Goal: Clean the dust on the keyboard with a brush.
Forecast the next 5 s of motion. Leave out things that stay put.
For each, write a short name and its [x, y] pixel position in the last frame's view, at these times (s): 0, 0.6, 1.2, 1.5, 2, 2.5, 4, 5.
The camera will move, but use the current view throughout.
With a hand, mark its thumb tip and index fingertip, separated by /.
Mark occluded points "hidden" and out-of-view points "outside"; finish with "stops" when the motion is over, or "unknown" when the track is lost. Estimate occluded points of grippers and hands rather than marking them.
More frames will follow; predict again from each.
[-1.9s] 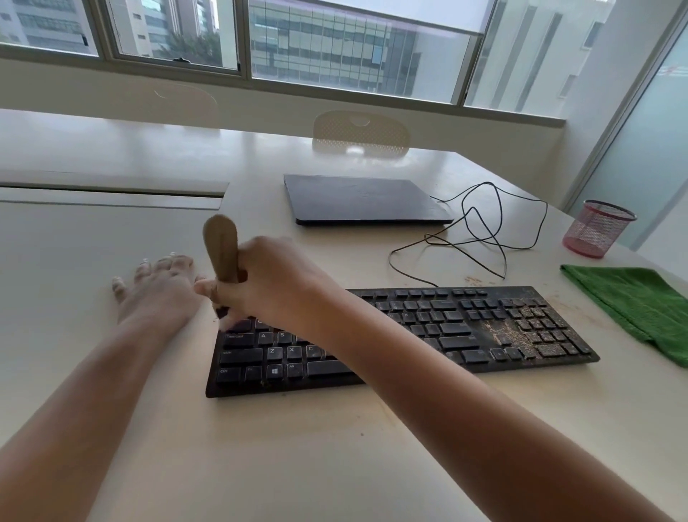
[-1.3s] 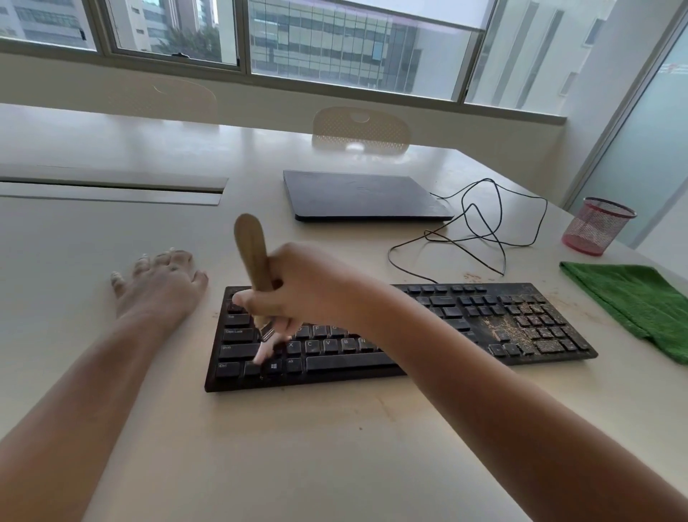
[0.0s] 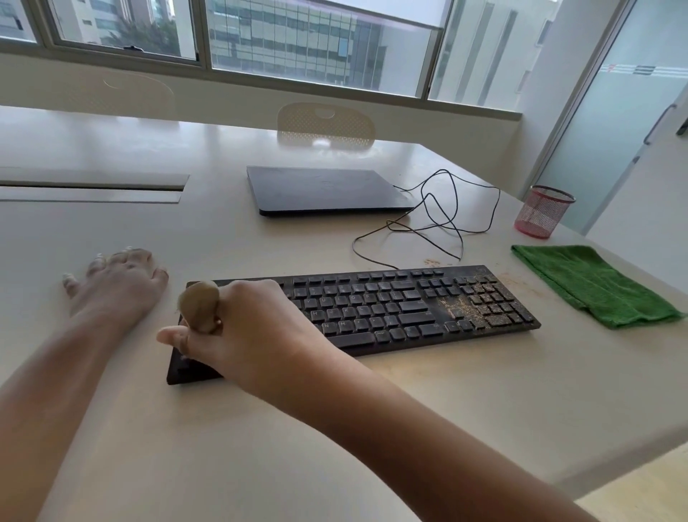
wooden-handled paint brush: [201, 319] [194, 294] [277, 287] [264, 299] [253, 289] [253, 291] [245, 268] [236, 279]
left hand: [160, 278]/[148, 276] [150, 293]/[127, 270] [158, 266]/[141, 252] stops
right hand: [166, 332]/[209, 355] [151, 314]/[195, 338] [246, 298]/[280, 310] [231, 308]/[267, 328] [224, 293]/[257, 320] [219, 304]/[247, 322] [212, 274]/[233, 299] [210, 288]/[235, 311]

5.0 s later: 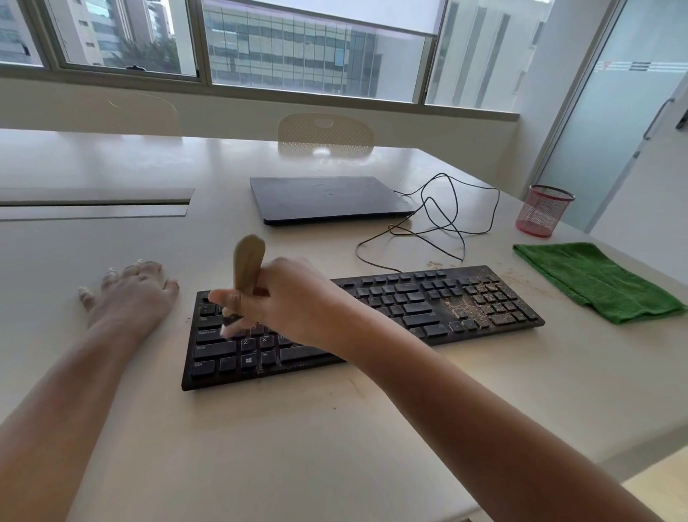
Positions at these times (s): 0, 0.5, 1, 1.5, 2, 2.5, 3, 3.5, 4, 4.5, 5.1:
wooden-handled paint brush: [244, 287] [286, 275] [231, 309] [298, 305] [303, 305] [262, 323] [282, 311] [273, 314] [259, 344] [303, 339] [278, 344]
right hand: [220, 296]/[244, 318] [261, 288]/[277, 291] [209, 331]/[234, 344] [276, 317]/[303, 329] [268, 332]/[280, 341] [227, 346]/[245, 357] [240, 330]/[264, 350] [231, 336]/[249, 347] [241, 358]/[281, 378] [270, 344]/[268, 345] [239, 326]/[252, 335]

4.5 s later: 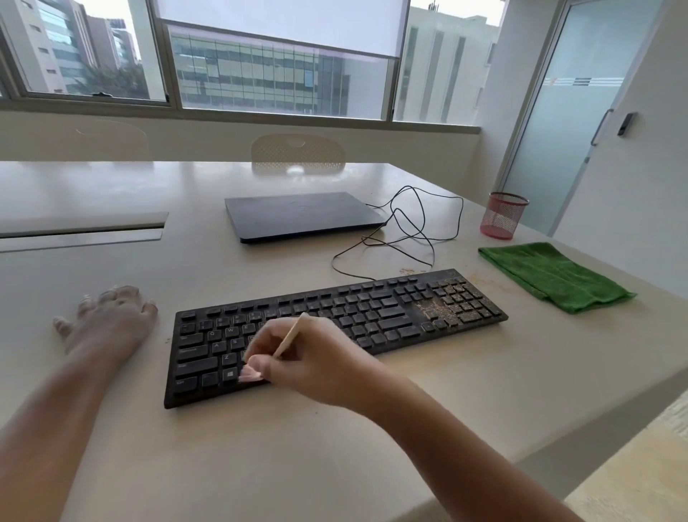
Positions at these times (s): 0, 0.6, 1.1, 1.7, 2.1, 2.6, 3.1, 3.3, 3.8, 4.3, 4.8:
wooden-handled paint brush: [281, 348] [256, 353] [341, 326] [261, 346] [361, 303] [379, 294] [371, 301] [366, 279] [353, 292] [343, 275] [327, 260]
right hand: [248, 355]/[246, 356] [218, 339]/[231, 348] [303, 323]/[305, 310] [242, 347]/[246, 345] [348, 304]/[348, 308] [350, 287]/[364, 309] [357, 293]/[356, 303] [353, 278]/[356, 285] [339, 285]/[347, 289] [324, 261]/[336, 270] [311, 260]/[321, 266]

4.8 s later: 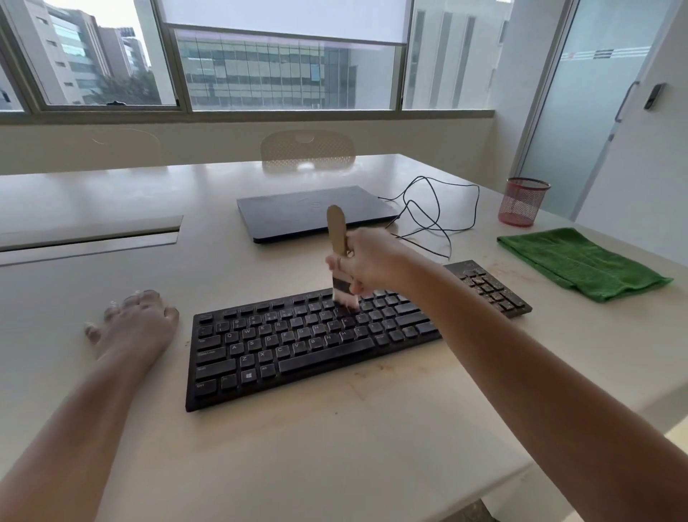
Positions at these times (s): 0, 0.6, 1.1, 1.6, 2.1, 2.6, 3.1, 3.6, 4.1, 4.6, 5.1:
wooden-handled paint brush: [342, 257] [360, 275] [334, 272] [315, 294] [397, 282] [394, 268] [304, 304] [328, 318] [327, 304] [345, 306] [390, 279]
right hand: [325, 259]/[336, 263] [340, 283]/[348, 287] [311, 278]/[323, 293] [296, 305]/[313, 315] [381, 282]/[387, 294] [372, 274]/[384, 288] [290, 317]/[309, 329] [300, 313]/[330, 331] [304, 318]/[315, 331] [323, 312]/[337, 320] [354, 288]/[366, 296]

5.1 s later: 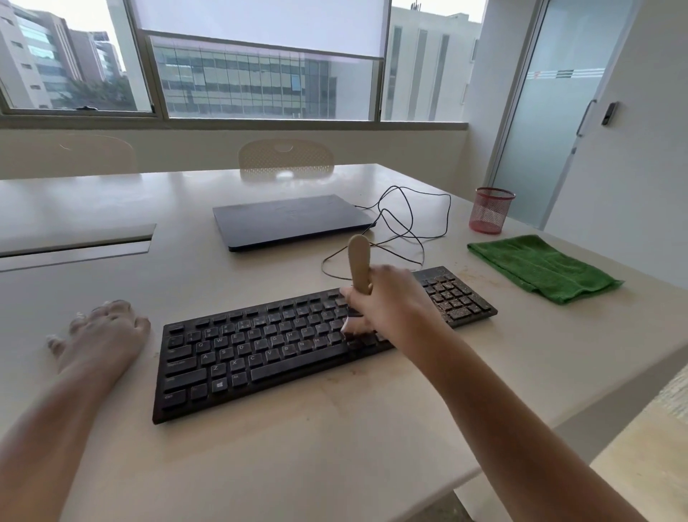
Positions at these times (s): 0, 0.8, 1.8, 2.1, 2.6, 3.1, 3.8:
wooden-handled paint brush: [361, 285] [409, 264] [237, 297] [406, 250] [361, 243] [367, 263] [332, 271]
right hand: [326, 294]/[339, 302] [382, 266]/[394, 277] [239, 303]/[249, 309] [390, 260]/[397, 263] [347, 261]/[351, 265] [350, 272]/[357, 274] [314, 276]/[322, 278]

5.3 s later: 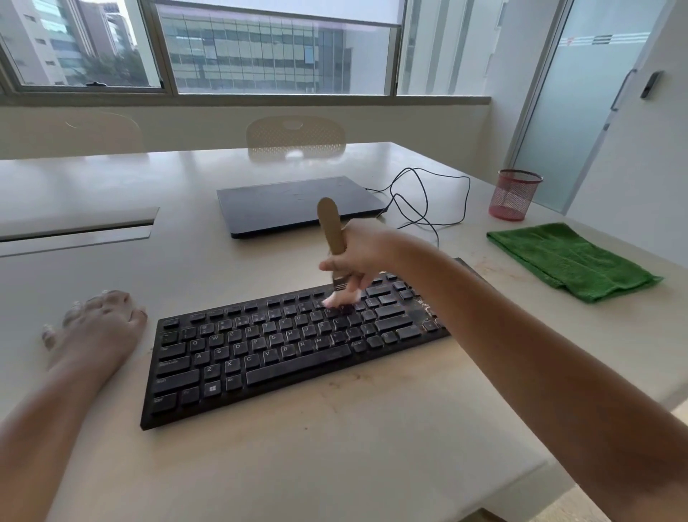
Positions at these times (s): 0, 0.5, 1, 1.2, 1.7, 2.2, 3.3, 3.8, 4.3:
wooden-handled paint brush: [338, 253] [338, 250] [356, 262] [359, 244] [367, 252] [352, 253] [377, 262] [342, 265] [336, 288]
right hand: [316, 266]/[332, 266] [316, 274]/[328, 274] [333, 284]/[346, 290] [336, 258]/[348, 267] [342, 255]/[356, 269] [332, 260]/[342, 274] [359, 271]/[373, 283] [320, 280]/[330, 288] [310, 295]/[323, 307]

